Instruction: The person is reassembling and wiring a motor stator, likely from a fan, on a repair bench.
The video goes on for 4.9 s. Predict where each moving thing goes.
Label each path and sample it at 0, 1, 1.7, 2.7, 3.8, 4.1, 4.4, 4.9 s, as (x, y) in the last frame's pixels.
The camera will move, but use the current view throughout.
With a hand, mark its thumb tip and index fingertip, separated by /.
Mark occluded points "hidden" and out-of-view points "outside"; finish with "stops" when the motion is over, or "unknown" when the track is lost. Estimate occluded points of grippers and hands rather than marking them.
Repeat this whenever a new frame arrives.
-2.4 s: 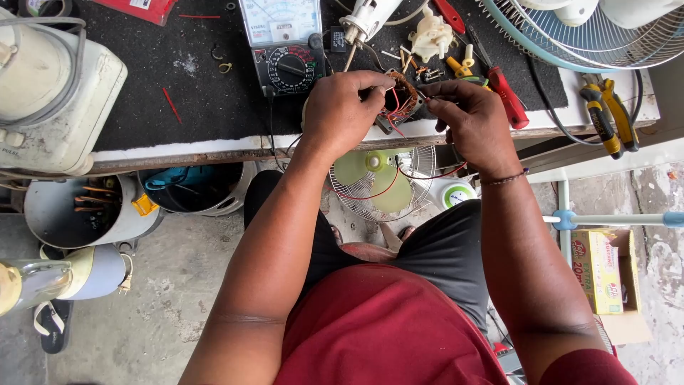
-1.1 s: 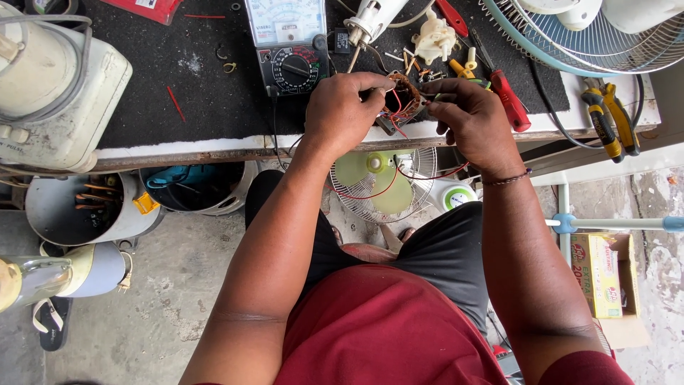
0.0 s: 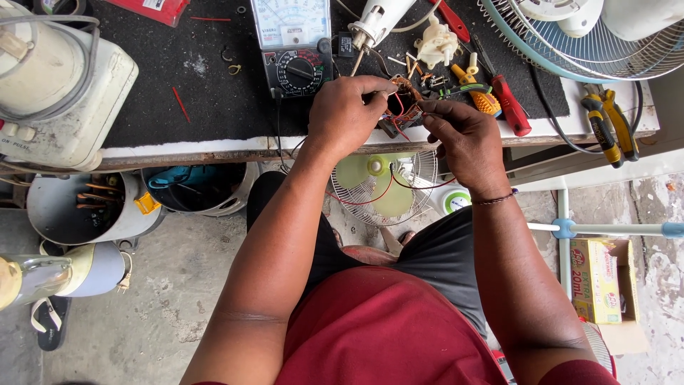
red multimeter probe: (424, 111) (423, 112) (424, 112) (426, 118) (444, 158) (439, 151) (427, 162) (420, 161)
black multimeter probe: (371, 97) (370, 97) (369, 95) (367, 96) (397, 172) (393, 173) (386, 178) (383, 180)
left hand: (379, 98)/(394, 89) (381, 100)/(394, 90) (381, 99)/(394, 90) (379, 102)/(384, 75) (401, 154)/(410, 143) (399, 157)/(405, 148) (395, 158)/(401, 151) (393, 158)/(399, 150)
right hand: (429, 122)/(428, 111) (429, 121)/(426, 110) (430, 121)/(426, 110) (430, 125)/(429, 100) (448, 164)/(445, 152) (443, 158)/(441, 144) (425, 146)/(421, 130) (420, 146)/(416, 129)

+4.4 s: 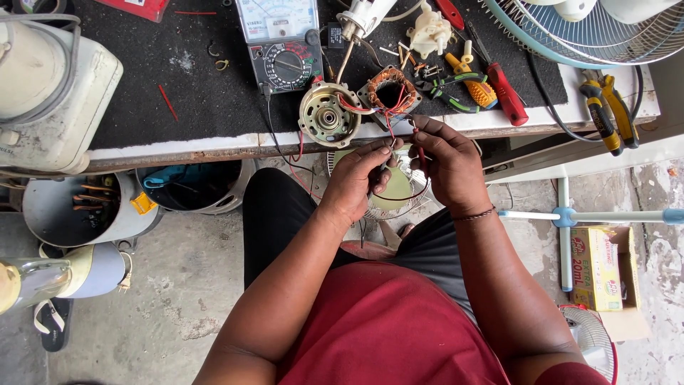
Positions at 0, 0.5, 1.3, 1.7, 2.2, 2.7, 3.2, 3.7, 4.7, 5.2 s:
red multimeter probe: (421, 153) (414, 153) (415, 144) (421, 148) (417, 128) (418, 122) (419, 119) (480, 115) (546, 89) (505, 64)
right hand: (419, 137)/(414, 120) (413, 137)/(409, 119) (414, 132)/(410, 118) (420, 134)/(418, 116) (414, 132)/(418, 111) (419, 126)/(419, 113) (421, 126)/(421, 113) (477, 122)/(473, 100) (541, 94)/(567, 53) (515, 82)/(525, 40)

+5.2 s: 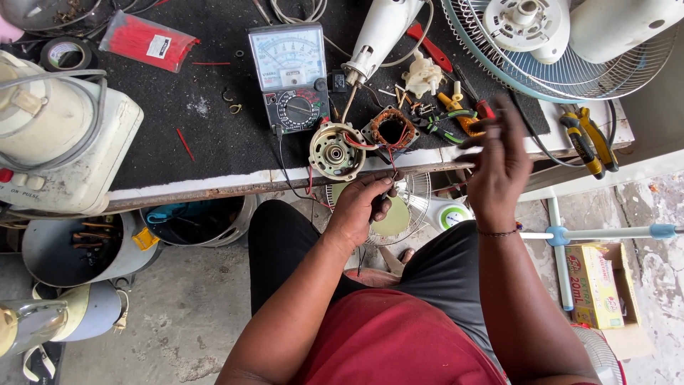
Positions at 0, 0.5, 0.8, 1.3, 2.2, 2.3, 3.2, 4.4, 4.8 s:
red multimeter probe: (486, 111) (431, 148) (427, 148) (424, 146) (421, 145) (421, 145) (418, 145) (418, 125) (418, 125)
right hand: (495, 126)/(501, 92) (419, 154)/(419, 130) (416, 151)/(415, 132) (420, 150)/(416, 138) (419, 148)/(412, 139) (421, 148)/(413, 140) (424, 150)/(416, 140) (418, 130)/(412, 115) (417, 135)/(409, 119)

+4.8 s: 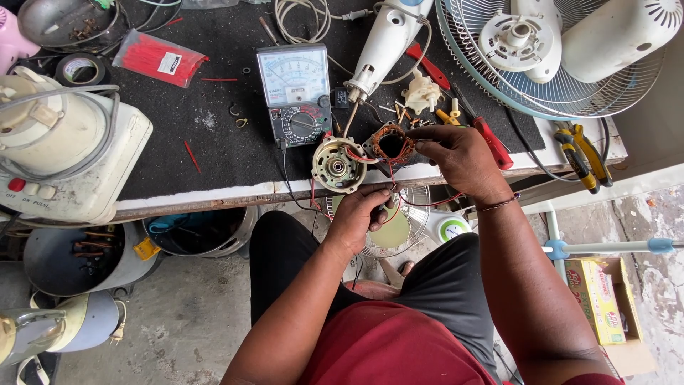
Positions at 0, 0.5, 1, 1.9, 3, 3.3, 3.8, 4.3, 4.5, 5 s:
red multimeter probe: (419, 141) (417, 141) (418, 142) (421, 150) (417, 152) (416, 152) (417, 152) (417, 153) (423, 173) (408, 194)
right hand: (419, 150)/(411, 135) (420, 151)/(410, 138) (419, 150)/(410, 138) (424, 155)/(420, 143) (421, 159)/(416, 149) (419, 156)/(416, 148) (417, 155)/(413, 148) (419, 158)/(416, 142) (427, 176)/(424, 164) (408, 185)/(404, 170)

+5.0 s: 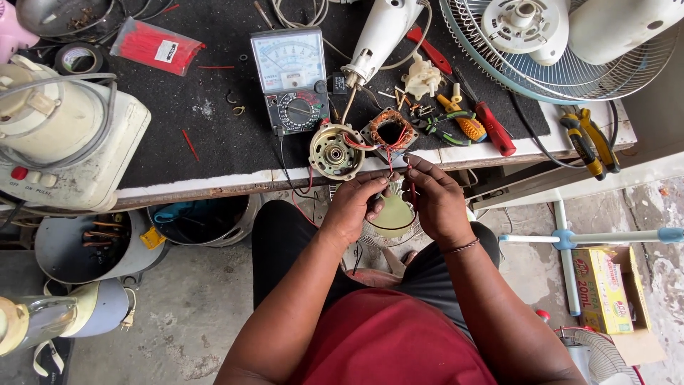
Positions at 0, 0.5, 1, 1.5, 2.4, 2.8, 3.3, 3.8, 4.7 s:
red multimeter probe: (411, 183) (411, 182) (410, 181) (412, 186) (408, 212) (431, 196) (418, 181) (409, 188) (426, 173)
black multimeter probe: (374, 199) (372, 200) (372, 200) (374, 204) (366, 212) (362, 206) (367, 184) (362, 172) (358, 177)
left hand: (384, 182)/(390, 176) (382, 182)/(389, 175) (382, 180)/(388, 175) (384, 185)/(390, 177) (390, 205)/(389, 199) (371, 207)/(373, 188) (386, 175)/(384, 166) (383, 158)/(384, 158) (377, 160)/(377, 161)
right hand: (411, 174)/(407, 159) (411, 171)/(408, 156) (410, 168)/(407, 156) (411, 175)/(411, 162) (398, 214)/(400, 204) (408, 195)/(417, 184) (391, 175)/(397, 167) (388, 180)/(389, 169) (400, 167)/(404, 164)

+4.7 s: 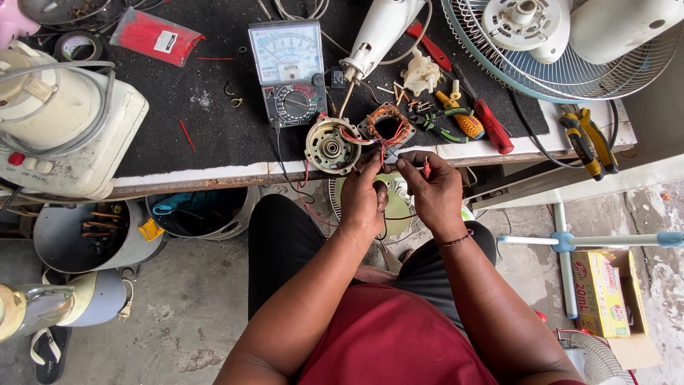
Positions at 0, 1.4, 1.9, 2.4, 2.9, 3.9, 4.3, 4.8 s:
red multimeter probe: (426, 169) (432, 169) (420, 161) (411, 160) (416, 161) (405, 160) stops
black multimeter probe: (358, 172) (362, 178) (359, 177) (357, 173) (358, 173) (358, 176) (357, 175) (365, 189)
left hand: (377, 155)/(377, 157) (386, 166)/(383, 163) (382, 160)/(381, 160) (378, 153)/(378, 157) (380, 153)/(378, 155) (381, 157)/(379, 159) (381, 157)/(379, 158) (369, 193)/(381, 192)
right hand: (400, 162)/(404, 160) (405, 165)/(406, 158) (392, 154)/(397, 148) (394, 151)/(392, 146) (395, 151)/(396, 145) (403, 167)/(407, 149) stops

